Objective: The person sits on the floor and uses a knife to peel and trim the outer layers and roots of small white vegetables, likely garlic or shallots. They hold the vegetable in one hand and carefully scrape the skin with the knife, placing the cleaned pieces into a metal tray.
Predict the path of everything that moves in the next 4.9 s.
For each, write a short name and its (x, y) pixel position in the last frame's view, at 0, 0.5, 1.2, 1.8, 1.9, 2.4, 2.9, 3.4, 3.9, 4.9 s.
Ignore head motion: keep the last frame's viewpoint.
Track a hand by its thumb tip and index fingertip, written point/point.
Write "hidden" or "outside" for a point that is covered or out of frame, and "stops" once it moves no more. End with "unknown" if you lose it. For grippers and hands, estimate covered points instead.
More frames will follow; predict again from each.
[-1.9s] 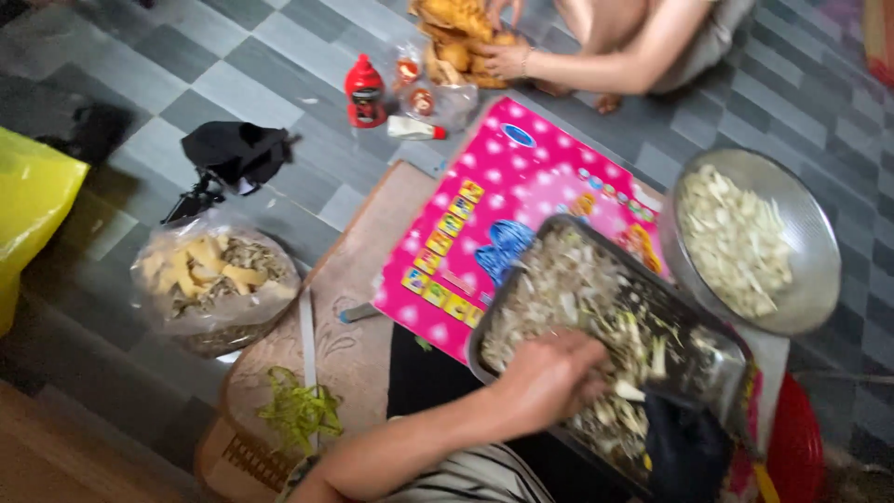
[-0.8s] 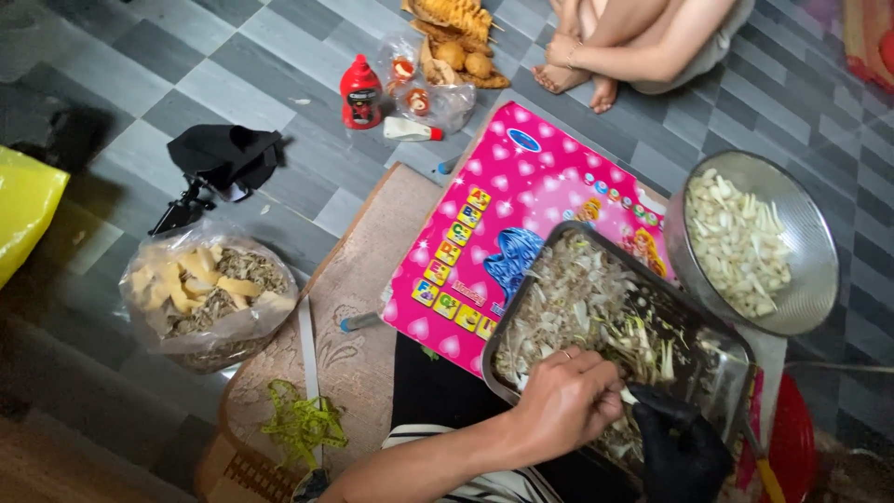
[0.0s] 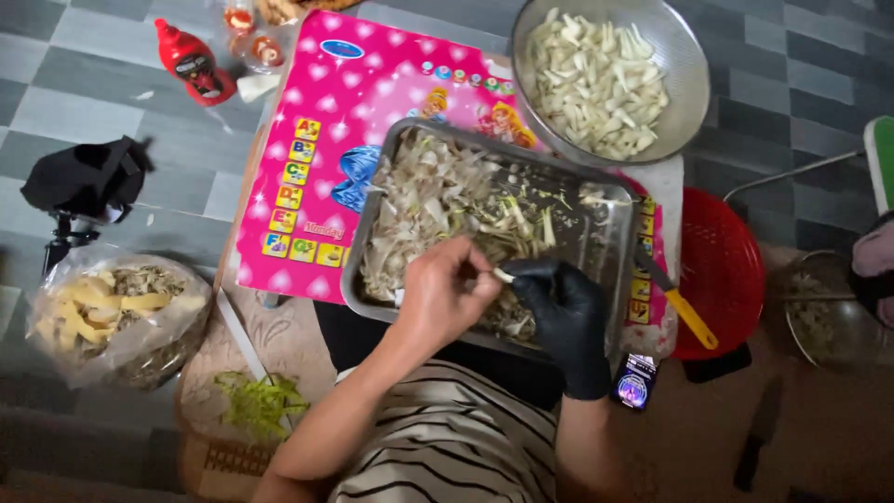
yellow-handled paring knife: hidden (561, 269) (549, 283) (577, 283) (599, 284) (610, 279) (586, 285) (579, 303) stops
small white bulb: (503, 275) (501, 279) (493, 271) (506, 276) (522, 271) (546, 262) (525, 272) (524, 283) stops
left hand: (487, 276)/(487, 275) (482, 273)/(480, 270) (484, 285)/(476, 267) (468, 273)/(471, 272) (461, 260)/(454, 255) (445, 267)/(463, 256) (474, 266)/(464, 268) (458, 274)/(448, 277) (452, 274)/(458, 260) (460, 275)/(459, 270)
right hand: (507, 280)/(511, 272) (516, 271)/(511, 269) (513, 283)/(513, 263) (529, 287)/(530, 272) (550, 283)/(552, 263) (566, 277)/(569, 257) (542, 280)/(549, 268) (543, 295)/(550, 280) stops

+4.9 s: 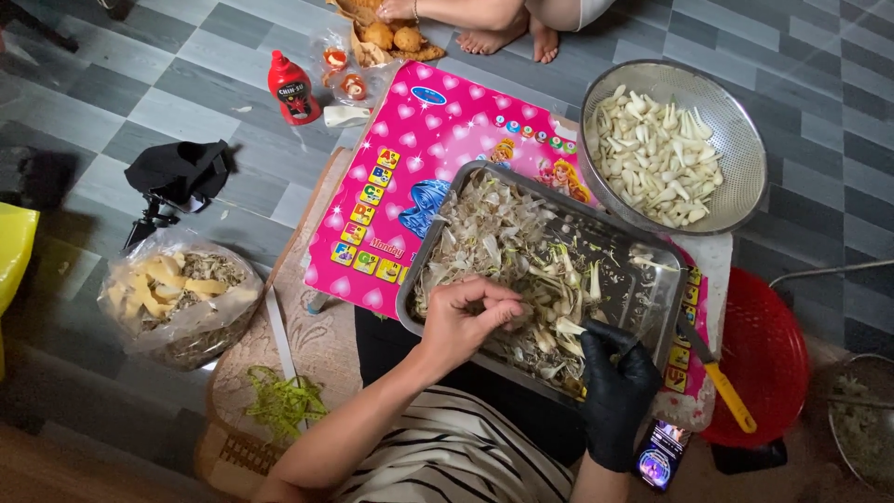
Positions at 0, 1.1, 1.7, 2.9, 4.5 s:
golden fried snack: hidden hidden hidden (391, 80) (398, 172)
left hand: (518, 308)/(516, 303) (496, 291)/(501, 268) (493, 291)/(497, 268) (283, 112)/(297, 99) (428, 124)/(400, 106)

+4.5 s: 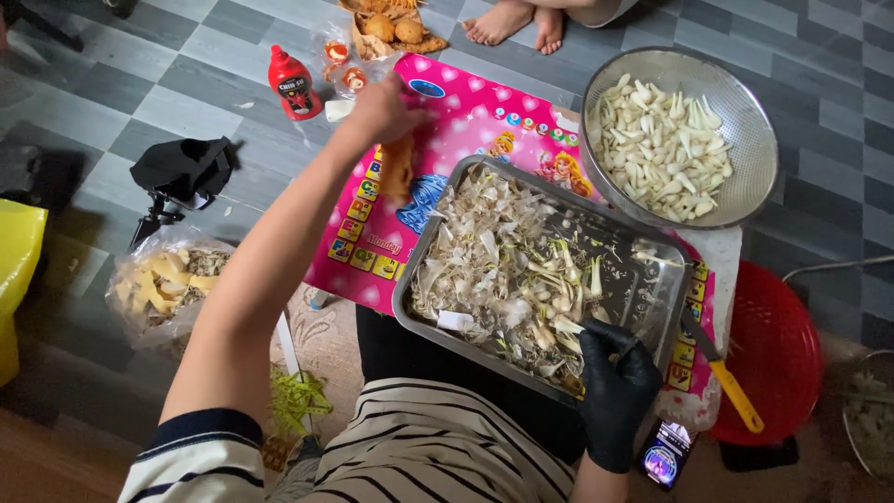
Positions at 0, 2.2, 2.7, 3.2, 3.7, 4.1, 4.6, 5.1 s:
yellow-handled paring knife: (624, 352) (609, 339) (612, 341) (612, 336) (605, 337) (601, 341) (612, 331) (622, 332)
small white bulb: (568, 326) (554, 312) (550, 322) (553, 312) (553, 307) (552, 312) (556, 306) (569, 308)
golden fried snack: (397, 165) hidden (361, 194) (363, 136) (361, 98) (378, 63) (381, 75) (389, 76)
left hand: (428, 115)/(400, 96) (448, 404)/(484, 385) (360, 148)/(365, 152) (336, 96)/(318, 98) (326, 67)/(322, 88) (336, 40)/(328, 59) (346, 38)/(316, 51) (436, 275)/(409, 247)
right hand: (586, 339)/(592, 326) (593, 445)/(592, 429) (569, 336)/(573, 322) (570, 328)/(575, 315) (572, 324)/(577, 312) (570, 326)/(574, 314) (575, 322)/(579, 312) (599, 321)/(603, 309)

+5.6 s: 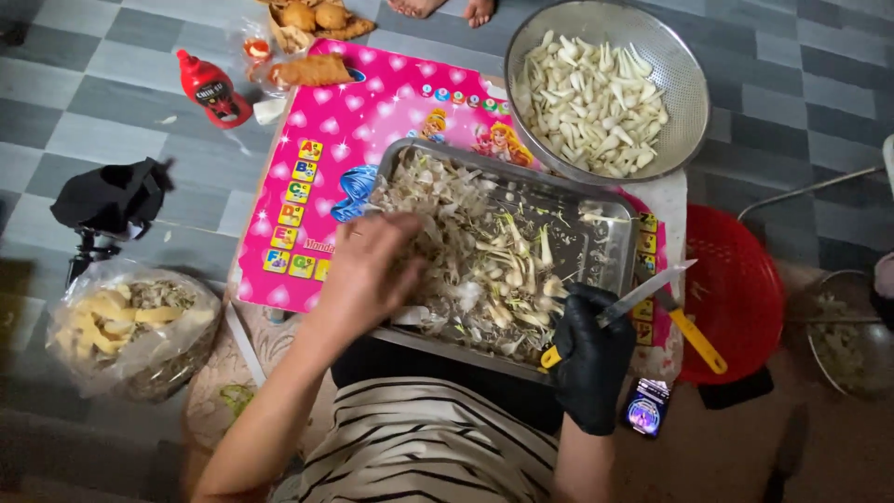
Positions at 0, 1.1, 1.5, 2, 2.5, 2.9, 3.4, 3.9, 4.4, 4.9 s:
yellow-handled paring knife: (612, 312) (531, 300) (500, 317) (496, 304) (494, 311) (492, 310) (488, 299) (489, 320) stops
small white bulb: (556, 289) (485, 297) (487, 291) (487, 287) (487, 288) (483, 287) (484, 294) stops
left hand: (420, 269)/(421, 223) (506, 314)/(503, 283) (498, 298)/(492, 285) (500, 299)/(479, 297) (495, 294)/(485, 289) (493, 293)/(487, 285) (497, 292)/(485, 294) (492, 302)/(492, 289) (490, 317)/(492, 294) (493, 314)/(491, 294)
right hand: (573, 308)/(576, 292) (500, 304)/(502, 292) (507, 332)/(503, 290) (502, 321)/(500, 284) (503, 326)/(499, 287) (498, 322)/(495, 286) (496, 313)/(493, 285) (499, 337)/(500, 297) (498, 341)/(497, 298) (500, 338)/(497, 305)

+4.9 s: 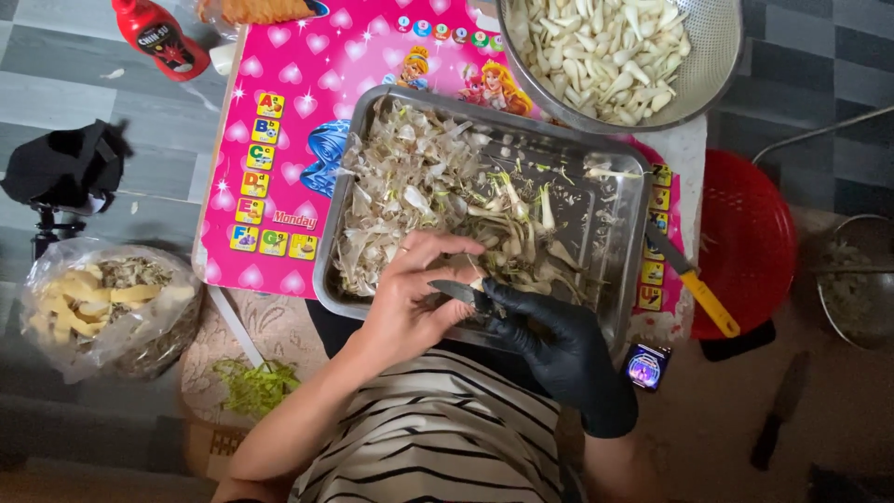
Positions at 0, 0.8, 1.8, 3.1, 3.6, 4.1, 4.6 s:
yellow-handled paring knife: (485, 303) (482, 280) (479, 315) (485, 334) (492, 316) (613, 349) (607, 354)
small white bulb: (478, 282) (480, 295) (463, 295) (456, 321) (469, 321) hidden hidden
left hand: (490, 301)/(487, 276) (496, 306)/(487, 289) (472, 316)/(476, 308) (467, 339)/(464, 338) (474, 349)/(476, 345) (590, 57)/(558, 45) (570, 83)/(585, 68)
right hand: (499, 322)/(494, 285) (496, 303)/(499, 284) (504, 342)/(488, 300) (509, 343)/(485, 308) (519, 327)/(497, 291) (620, 308)/(635, 254) (618, 311)/(629, 265)

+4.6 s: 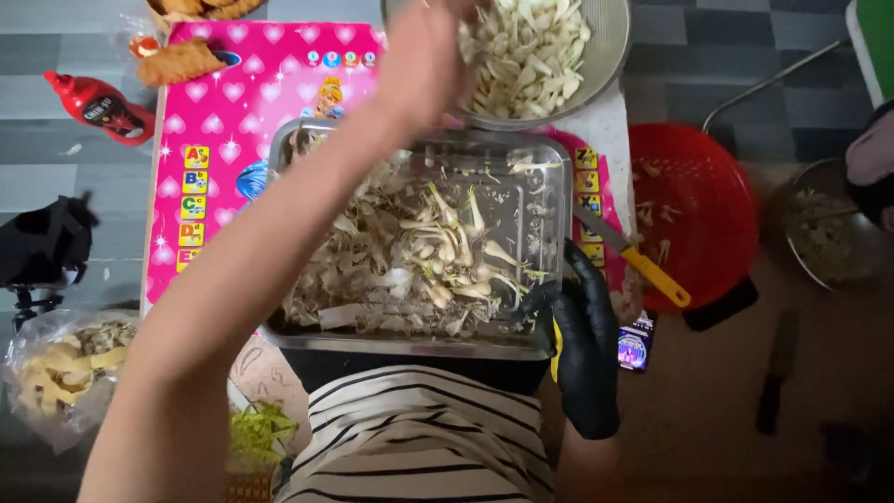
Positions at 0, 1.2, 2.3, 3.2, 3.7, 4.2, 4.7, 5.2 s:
yellow-handled paring knife: (557, 342) (468, 329) (479, 352) (458, 342) (455, 329) (456, 325) (496, 348) (453, 354)
small white bulb: hidden (448, 306) (440, 314) (429, 316) (437, 322) (439, 319) (433, 316) (442, 320)
left hand: (481, 80)/(492, 63) (437, 325)/(440, 321) (430, 315)/(440, 323) (430, 318)/(431, 329) (437, 320)/(433, 331) (440, 321)/(441, 320) (438, 330)/(439, 318) (438, 335)/(439, 316)
right hand: (561, 298)/(569, 250) (484, 359)/(468, 297) (486, 365)/(471, 315) (471, 369)/(464, 327) (467, 364)/(462, 324) (466, 355)/(465, 330) (495, 350)/(503, 315) (468, 383)/(467, 317)

